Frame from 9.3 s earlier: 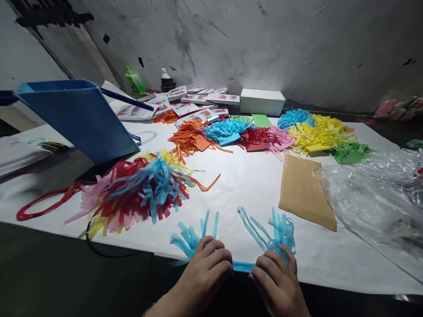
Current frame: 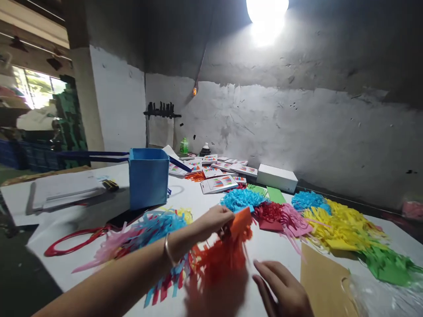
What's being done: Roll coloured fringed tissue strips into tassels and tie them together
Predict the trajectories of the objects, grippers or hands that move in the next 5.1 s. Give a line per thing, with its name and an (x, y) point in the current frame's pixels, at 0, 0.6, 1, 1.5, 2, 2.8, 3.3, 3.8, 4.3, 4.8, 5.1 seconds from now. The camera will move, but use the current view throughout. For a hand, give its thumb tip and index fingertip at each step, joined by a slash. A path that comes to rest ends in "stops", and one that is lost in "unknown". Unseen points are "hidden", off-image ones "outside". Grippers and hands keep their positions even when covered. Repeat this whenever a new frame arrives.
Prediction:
stack of orange fringed tissue: (228, 242) (256, 308) outside outside outside (228, 307) (210, 178) (210, 196) stops
orange fringed tissue strip: hidden hidden hidden hidden hidden (286, 305) outside outside outside outside outside
left hand: (238, 214)/(233, 226) (248, 301)/(241, 313) (246, 315)/outside outside outside (220, 277)/(219, 278) (207, 159)/(206, 159) outside outside outside outside

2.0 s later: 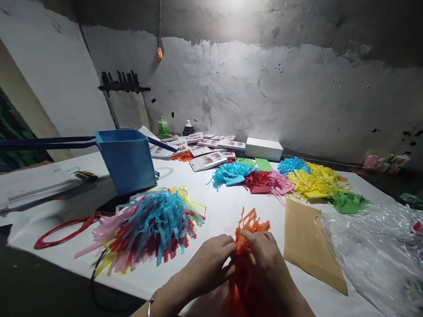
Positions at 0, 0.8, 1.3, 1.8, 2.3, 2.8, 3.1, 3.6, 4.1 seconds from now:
stack of orange fringed tissue: (246, 257) (228, 252) (197, 156) (200, 173) stops
orange fringed tissue strip: hidden (272, 241) (276, 254) (282, 272) (287, 306) (329, 299) (360, 285) (276, 287) (280, 298)
left hand: (233, 258)/(234, 261) (217, 231)/(217, 233) (189, 134)/(188, 135) (279, 264)/(288, 247) (290, 286)/(280, 268) outside (293, 291)/(290, 293) (255, 306)/(263, 304) outside
right hand: (251, 248)/(239, 239) (285, 227)/(280, 229) unknown

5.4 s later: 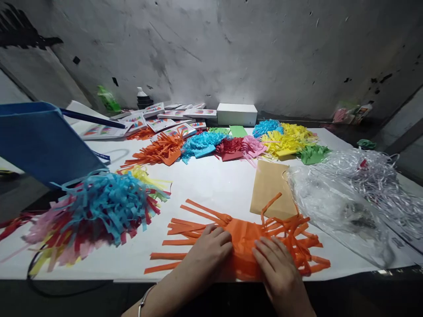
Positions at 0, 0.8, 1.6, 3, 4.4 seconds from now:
orange fringed tissue strip: (245, 245) (242, 240) (244, 237) (241, 236) (241, 240)
left hand: (231, 253)/(229, 257) (217, 245)/(223, 249) (228, 228)/(228, 234) (233, 246)/(234, 251) (230, 245)/(229, 250)
right hand: (269, 263)/(252, 253) (259, 248)/(256, 254) (261, 238)/(254, 231) (254, 250)/(243, 246) (258, 249)/(251, 252)

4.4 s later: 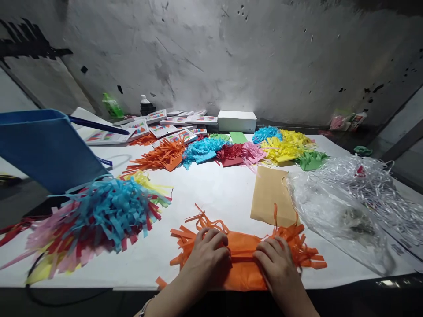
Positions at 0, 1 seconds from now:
right hand: (259, 255)/(253, 259) (246, 253)/(244, 262)

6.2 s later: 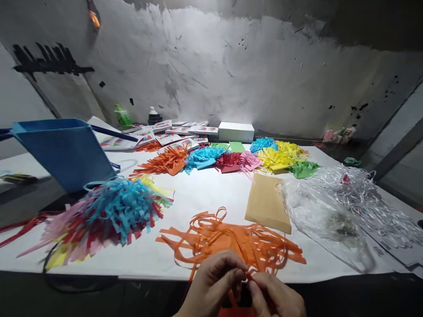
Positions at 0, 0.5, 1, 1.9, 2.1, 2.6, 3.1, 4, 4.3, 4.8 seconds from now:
orange fringed tissue strip: (246, 277) (230, 289) (225, 293) (136, 193) (149, 191) stops
orange fringed tissue strip: (231, 241) (231, 241) (231, 241) (231, 241) (231, 241) (231, 243) (235, 252) (228, 255) (225, 255) (221, 250)
left hand: (244, 271)/(245, 277) (227, 279)/(230, 281) (219, 284)/(222, 287) (122, 170)/(124, 163) (200, 224)/(206, 228) (213, 235)/(220, 229) (216, 256)/(220, 234) (223, 283)/(227, 275) (207, 258)/(211, 268) (205, 250)/(205, 261)

